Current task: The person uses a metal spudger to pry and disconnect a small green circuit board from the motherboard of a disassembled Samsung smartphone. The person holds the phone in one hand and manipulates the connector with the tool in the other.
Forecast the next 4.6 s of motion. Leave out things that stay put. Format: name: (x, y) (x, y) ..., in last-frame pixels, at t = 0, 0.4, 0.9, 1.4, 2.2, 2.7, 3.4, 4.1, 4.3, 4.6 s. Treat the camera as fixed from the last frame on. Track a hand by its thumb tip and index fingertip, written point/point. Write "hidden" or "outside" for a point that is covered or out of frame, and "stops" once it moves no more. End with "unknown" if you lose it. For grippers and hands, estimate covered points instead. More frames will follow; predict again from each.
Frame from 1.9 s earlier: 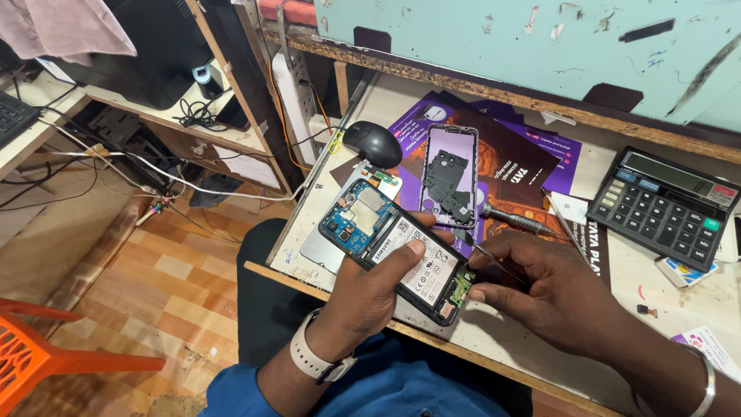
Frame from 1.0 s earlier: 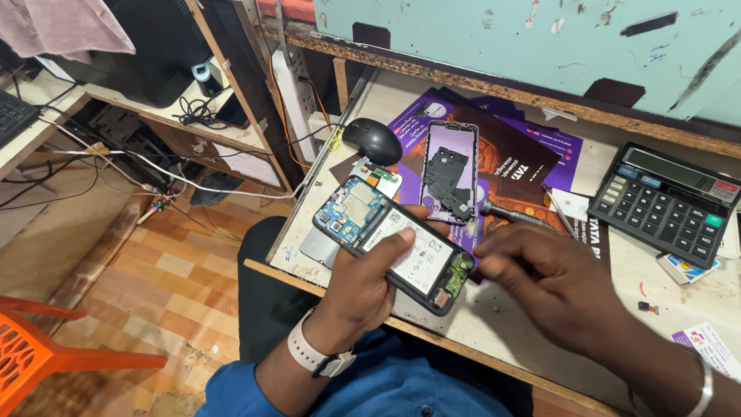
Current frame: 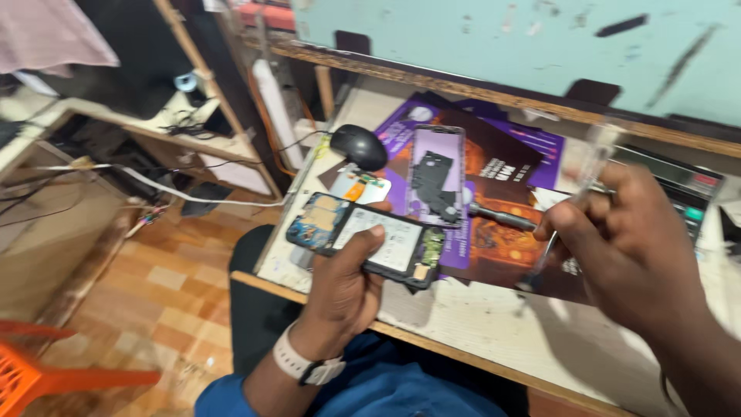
metal-handled cleaning brush: (567, 211) (531, 274) (524, 286) stops
metal spudger: hidden hidden (571, 239) (573, 207) (552, 270) (548, 279) (542, 245) (520, 251) stops
small green circuit board: (432, 247) (437, 247) (438, 248) (432, 247) (434, 247) (431, 248) (432, 247) (418, 236) stops
right hand: (553, 203)/(563, 170) (514, 266)/(537, 213) (593, 262)/(583, 232) (582, 244)/(593, 234) (502, 278)/(501, 265) (504, 287)/(502, 274) (520, 264)/(502, 258) (521, 265)/(519, 242) (519, 264)/(515, 240) (514, 266)/(511, 244)

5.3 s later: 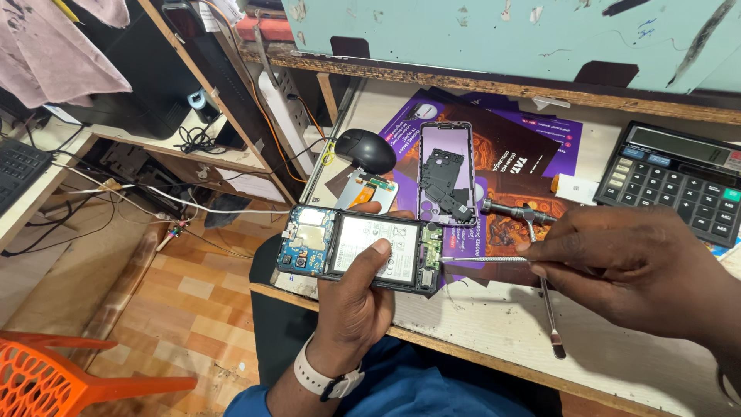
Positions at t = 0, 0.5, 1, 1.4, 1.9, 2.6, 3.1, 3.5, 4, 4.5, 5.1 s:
opened Samsung smartphone: (360, 249) (361, 248) (361, 247) (380, 256) (427, 248) (432, 275) (437, 290) stops
metal spudger: (540, 259) (535, 257) (545, 221) (525, 208) (531, 215) (512, 236) (484, 266) (534, 192) (596, 247) (570, 267) (567, 276)
small green circuit board: (432, 247) (432, 245) (440, 233) (464, 249) (503, 223) (505, 243) (462, 266) (450, 263) (421, 261) (421, 261) (427, 265)
left hand: (384, 244)/(377, 206) (386, 245)/(377, 205) (386, 245)/(377, 208) (416, 256)/(400, 210) (401, 248)/(418, 201) (406, 260)/(382, 235) (457, 279)/(456, 260) (440, 277)/(436, 260) (423, 268)/(418, 257) (421, 267)/(416, 256) (424, 275)/(421, 261)
right hand: (545, 278)/(532, 262) (546, 276)/(534, 255) (555, 239)/(557, 232) (488, 269)/(484, 236) (504, 236)/(500, 230) (502, 254)/(503, 235) (480, 281)/(475, 261) (566, 216)/(538, 203) (569, 219)/(550, 222) (522, 274)/(519, 256) (507, 283)/(495, 262)

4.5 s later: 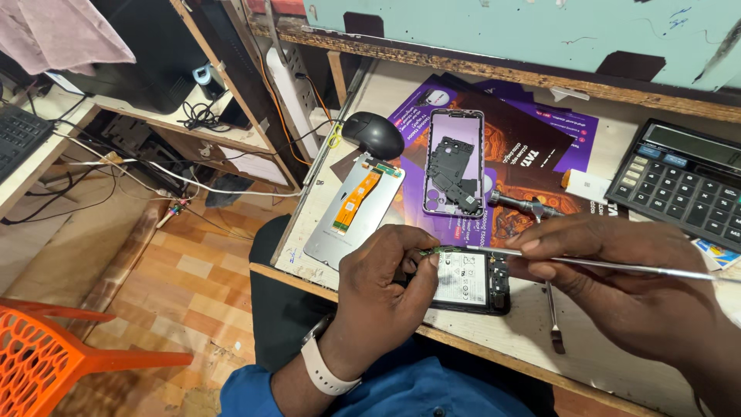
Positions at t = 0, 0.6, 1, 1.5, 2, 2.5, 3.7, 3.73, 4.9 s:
metal spudger: (591, 263) (587, 273) (588, 292) (584, 297) (579, 274) (583, 283) (571, 276) (570, 275) (566, 294)
small green circuit board: (434, 250) (441, 254) (444, 261) (444, 261) (443, 258) (443, 266) (445, 258) stops
left hand: (434, 256)/(429, 244) (436, 264)/(435, 249) (437, 271)/(441, 256) (433, 266)/(438, 260) (435, 263)/(439, 257) (437, 270)/(441, 265) (438, 262)/(433, 256) (439, 262)/(432, 256) (444, 265)/(435, 253)
right hand: (539, 268)/(536, 249) (522, 276)/(511, 255) (533, 290)/(514, 269) (520, 289)/(501, 273) (513, 272)/(502, 257) (526, 279)/(505, 274) (531, 286)/(525, 274) (530, 287)/(525, 274) (514, 295)/(513, 294)

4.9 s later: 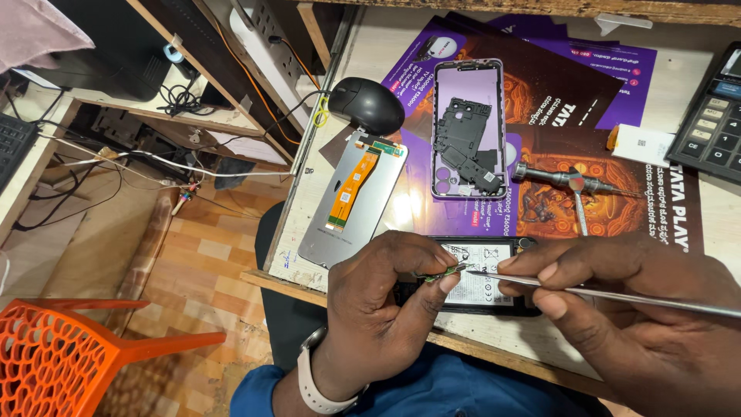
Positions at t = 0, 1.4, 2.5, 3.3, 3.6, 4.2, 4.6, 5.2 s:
metal spudger: (614, 295) (606, 337) (610, 335) (618, 335) (608, 346) (629, 314) (620, 321) (621, 313)
small green circuit board: (443, 273) (453, 277) (453, 281) (457, 281) (449, 277) (456, 273) stops
right hand: (545, 299)/(543, 294) (528, 316)/(517, 291) (523, 306)/(523, 282) (524, 316)/(532, 304) (526, 325)/(520, 302) (565, 303)/(568, 284) (545, 311)/(554, 293) (541, 308)/(541, 292)

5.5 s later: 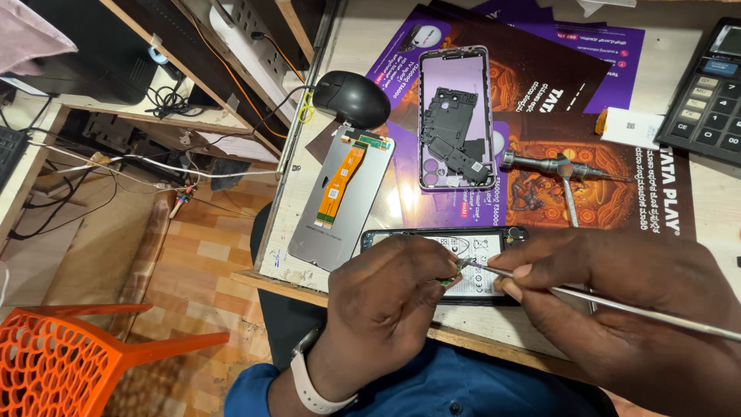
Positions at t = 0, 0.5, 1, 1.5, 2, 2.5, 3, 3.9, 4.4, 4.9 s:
metal spudger: (608, 303) (616, 313) (614, 262) (614, 274) (607, 279) (604, 286) (605, 308) (600, 331) (606, 320) (605, 344)
left hand: (440, 278)/(447, 266) (440, 281)/(441, 277) (428, 282)/(422, 273) (438, 286)/(429, 279) (443, 285)/(432, 269) (446, 284)/(432, 268) (442, 285)/(439, 273) stops
right hand: (517, 294)/(525, 280) (515, 304)/(534, 296) (549, 283)/(555, 269) (544, 290)/(552, 270) (529, 297)/(538, 280) (520, 303)/(525, 289) (517, 304)/(522, 284) (517, 313)/(522, 286) (503, 310)/(516, 282) (503, 320)/(510, 298)

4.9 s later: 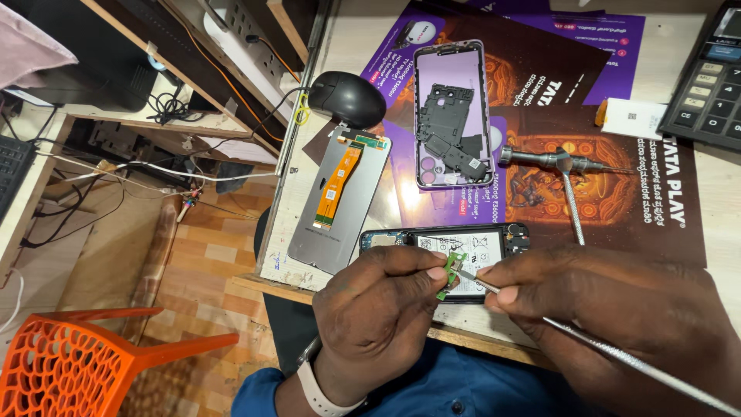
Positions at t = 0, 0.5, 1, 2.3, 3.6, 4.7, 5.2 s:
metal spudger: (602, 345) (605, 343) (606, 337) (615, 310) (601, 348) (603, 343) (606, 343)
small green circuit board: (450, 273) (446, 273) (448, 276) (448, 281) (446, 286) (452, 285) (451, 297)
left hand: (436, 287)/(438, 273) (431, 282)/(433, 270) (433, 284)/(438, 273) (434, 284)/(431, 278) (434, 286)/(431, 282) (441, 290)/(438, 284) (444, 299)/(441, 293)
right hand: (499, 322)/(506, 299) (504, 320)/(505, 294) (504, 310)/(517, 303) (506, 303)/(518, 292) (486, 324)/(508, 302) (495, 320)/(503, 300) (501, 333)/(505, 310)

